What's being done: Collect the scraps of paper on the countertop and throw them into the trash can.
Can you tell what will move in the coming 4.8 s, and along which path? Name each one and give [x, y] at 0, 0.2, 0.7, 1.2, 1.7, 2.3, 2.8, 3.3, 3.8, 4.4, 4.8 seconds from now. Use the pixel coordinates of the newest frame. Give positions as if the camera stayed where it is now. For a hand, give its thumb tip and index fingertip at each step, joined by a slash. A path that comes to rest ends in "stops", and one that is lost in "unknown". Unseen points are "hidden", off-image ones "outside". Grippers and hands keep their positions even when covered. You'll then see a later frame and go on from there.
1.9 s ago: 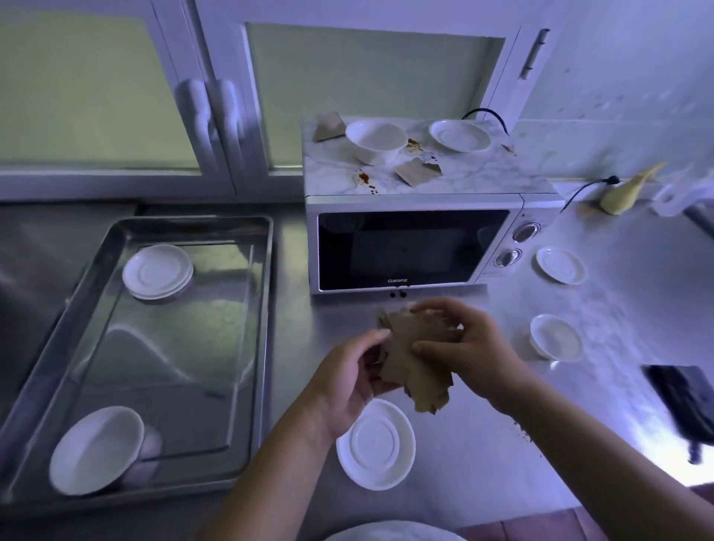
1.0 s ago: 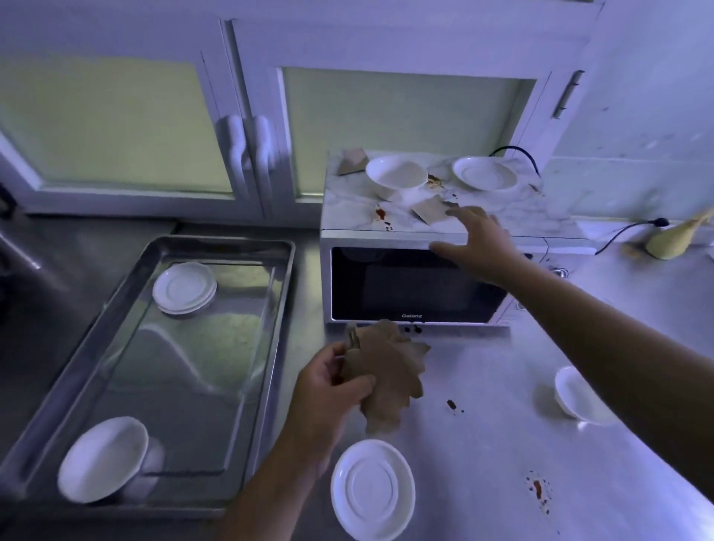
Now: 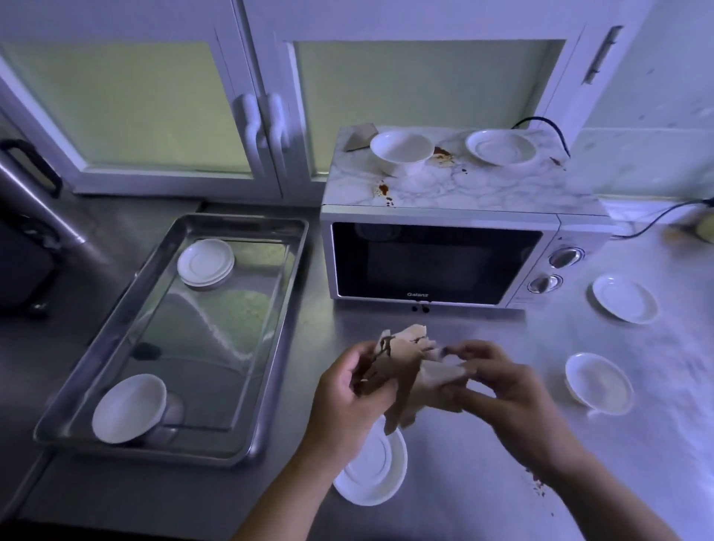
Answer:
bunch of brown paper scraps: [402, 366] [413, 376] [407, 389] [394, 401] [379, 362] [346, 349] [328, 346] [350, 358] [439, 443] [512, 529] outside
brown paper scrap: [437, 382] [445, 391] [475, 397] hidden hidden hidden hidden hidden hidden hidden hidden
brown paper scrap: [360, 137] [360, 137] [360, 137] [360, 137] [360, 137] hidden hidden [299, 314] [416, 435] outside hidden
left hand: [395, 383]/[392, 350] [422, 391]/[417, 355] [455, 421]/[450, 377] [414, 406]/[405, 373] [330, 339]/[323, 314] [270, 315]/[266, 291] [246, 317]/[240, 296] [266, 342]/[264, 324] [380, 423]/[388, 398] outside outside
right hand: [444, 398]/[437, 387] [451, 394]/[446, 376] [466, 409]/[471, 362] [430, 403]/[414, 378] [381, 259]/[384, 251] [357, 146]/[347, 127] [316, 161]/[327, 157] [292, 331]/[310, 319] [409, 450]/[427, 461] outside outside

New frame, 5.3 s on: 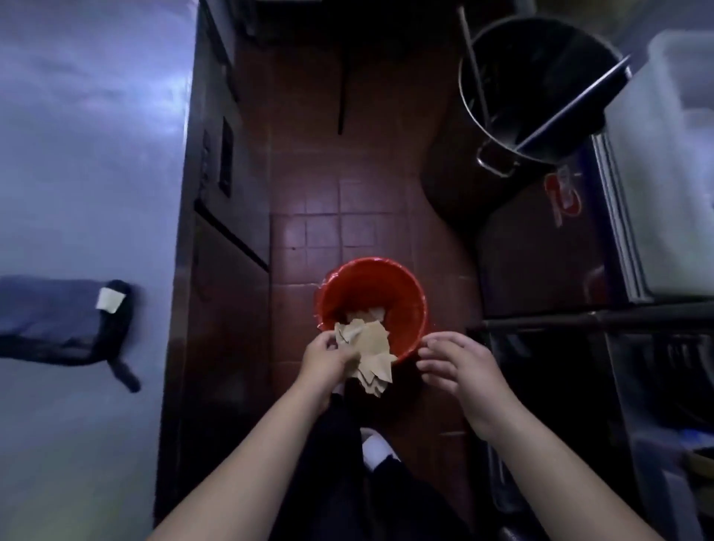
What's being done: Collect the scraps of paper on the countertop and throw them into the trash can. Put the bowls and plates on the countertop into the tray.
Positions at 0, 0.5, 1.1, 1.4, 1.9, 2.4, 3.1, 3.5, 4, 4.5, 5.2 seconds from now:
bunch of brown paper scraps: [366, 352] [368, 322] stops
left hand: [355, 360]/[355, 344] [367, 317]/[357, 313] [348, 385]/[352, 375] outside outside outside outside outside unknown
right hand: [430, 343]/[421, 342] [438, 322]/[431, 317] [430, 359]/[419, 357] outside unknown

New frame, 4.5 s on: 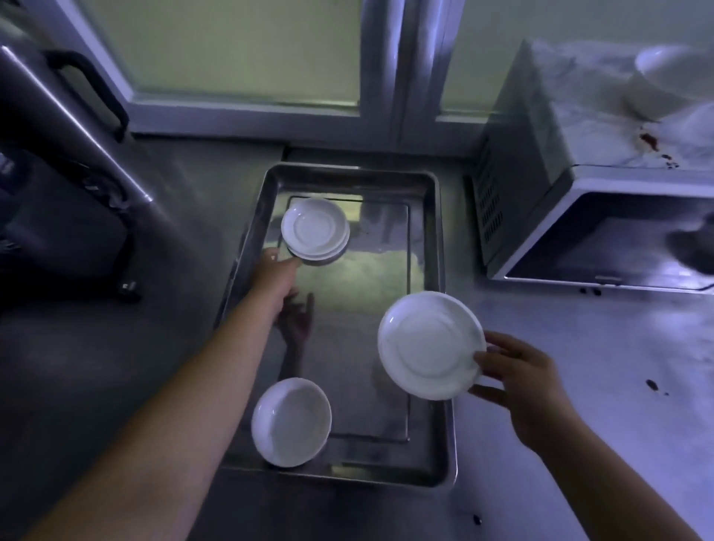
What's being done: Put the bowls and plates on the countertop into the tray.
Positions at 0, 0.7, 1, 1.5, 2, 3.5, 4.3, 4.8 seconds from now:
small white plate: [432, 345] [453, 362] [469, 358] [433, 448] [407, 401] [348, 414] stops
small white plate: [315, 228] [333, 253] [396, 355] hidden hidden hidden hidden hidden
small white bowl: [291, 422] [291, 422] [291, 422] [291, 422] [301, 419] [264, 406] stops
left hand: [299, 262]/[284, 251] [309, 269]/[305, 240] [378, 369]/[377, 329] [392, 481]/[392, 429] [339, 446]/[304, 367] outside outside outside
right hand: [476, 359]/[469, 337] [503, 382]/[499, 360] [521, 376]/[519, 355] [482, 429]/[469, 410] [441, 368]/[419, 348] outside outside outside

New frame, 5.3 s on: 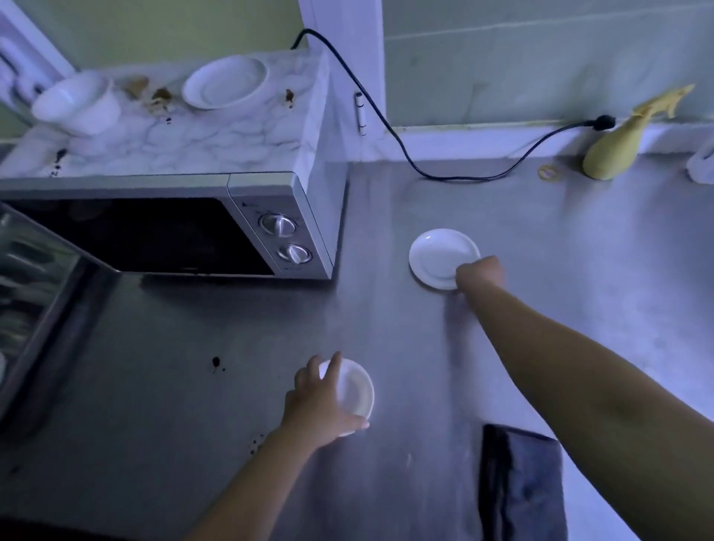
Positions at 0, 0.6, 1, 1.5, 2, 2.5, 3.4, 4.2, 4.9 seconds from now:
small white plate: [444, 259] [407, 315] [208, 447] outside outside outside outside stops
small white bowl: [346, 395] [301, 434] outside outside outside outside outside outside outside
left hand: [366, 419]/[337, 350] [299, 420]/[290, 419] outside outside outside outside outside outside outside
right hand: [463, 272]/[476, 269] [430, 347]/[434, 331] [242, 470]/[236, 461] outside outside outside/[4, 347] outside outside outside

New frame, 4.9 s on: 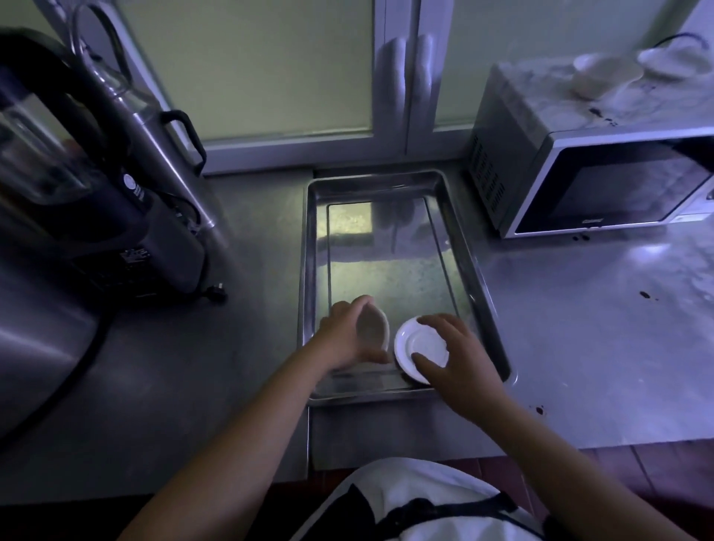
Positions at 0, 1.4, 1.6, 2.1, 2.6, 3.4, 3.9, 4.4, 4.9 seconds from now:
small white bowl: [368, 331] hidden hidden hidden [373, 317] hidden hidden hidden hidden
small white bowl: [606, 75] [616, 71] [592, 78] [598, 85] [423, 319] [357, 342] stops
left hand: [394, 361]/[376, 299] [607, 62]/[600, 73] [595, 77]/[580, 86] [593, 89]/[594, 75] [398, 326]/[401, 305] [329, 349]/[334, 332] [333, 365]/[332, 342] [343, 333]/[329, 309] [584, 218]/[600, 198]
right hand: [414, 355]/[419, 317] [703, 227]/[707, 213] outside [691, 226]/[686, 211] [482, 313]/[469, 300] [382, 341]/[379, 326] [378, 356]/[374, 320] [398, 332]/[397, 309] [684, 173]/[686, 152]

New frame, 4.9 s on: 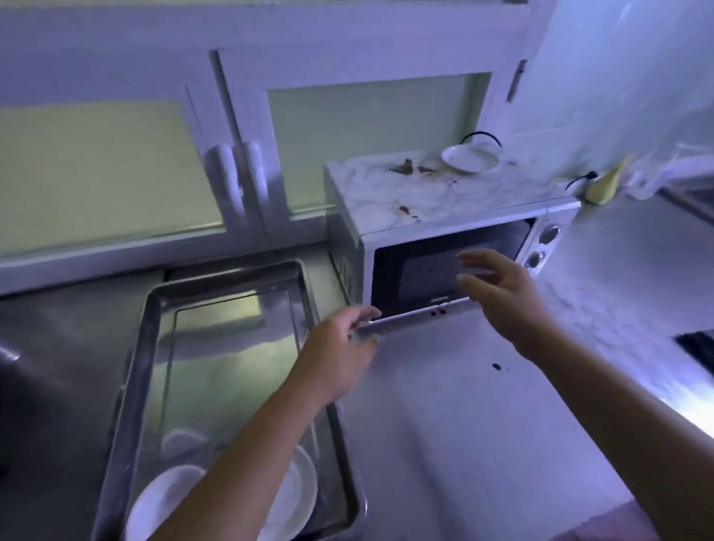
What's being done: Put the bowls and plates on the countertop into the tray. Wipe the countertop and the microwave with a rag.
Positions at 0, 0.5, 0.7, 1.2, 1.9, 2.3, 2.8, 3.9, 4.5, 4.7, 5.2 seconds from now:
small white plate: [470, 158] [470, 158] [471, 158] [484, 165] [306, 462] [281, 485] [278, 486] [283, 485] [283, 485] hidden hidden
left hand: [378, 336]/[386, 315] [471, 255]/[464, 215] [470, 253]/[461, 212] [469, 225]/[468, 212] [272, 488]/[273, 474] [251, 535]/[247, 498] [272, 517]/[257, 490] outside/[537, 539] [699, 514]/[708, 505] [712, 436]/outside [707, 350]/outside
right hand: [458, 279]/[455, 259] [502, 183]/[500, 171] [495, 176]/[487, 167] [508, 173]/[504, 171] [351, 459]/[347, 414] [300, 460]/[313, 435] [289, 466]/[300, 431] [622, 521]/[610, 502] outside outside outside

